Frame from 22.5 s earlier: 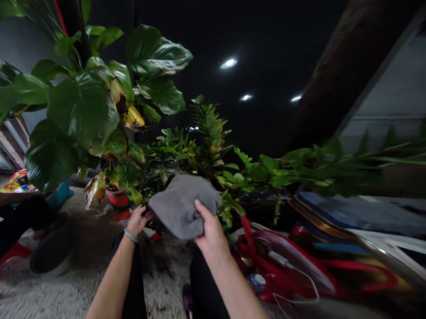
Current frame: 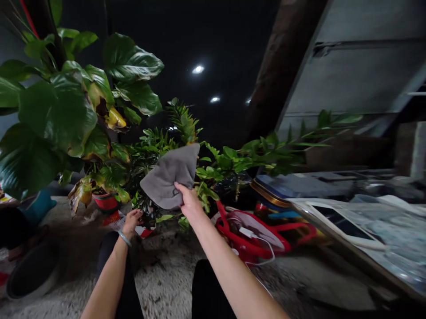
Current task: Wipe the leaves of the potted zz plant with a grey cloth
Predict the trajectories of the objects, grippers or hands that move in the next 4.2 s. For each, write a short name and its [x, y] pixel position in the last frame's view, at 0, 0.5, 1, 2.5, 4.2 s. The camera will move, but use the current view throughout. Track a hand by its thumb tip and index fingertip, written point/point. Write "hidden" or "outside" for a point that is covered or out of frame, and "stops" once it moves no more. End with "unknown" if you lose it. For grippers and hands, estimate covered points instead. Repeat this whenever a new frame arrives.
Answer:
grey cloth: [171, 176] [166, 177] [167, 177] [171, 176] [147, 222]
right hand: [172, 188]/[175, 186] [170, 188]/[173, 185] [171, 188]/[175, 184] [178, 182]/[180, 179] [150, 218]/[152, 216]

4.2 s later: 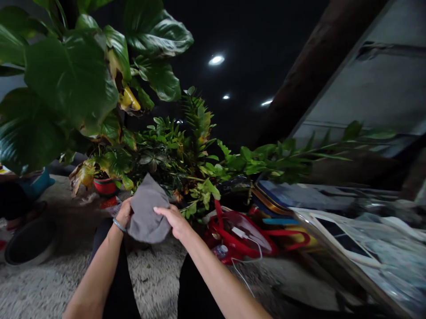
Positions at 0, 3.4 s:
grey cloth: [148, 211] [178, 204]
left hand: [140, 195]/[138, 199] [168, 210]/[168, 202]

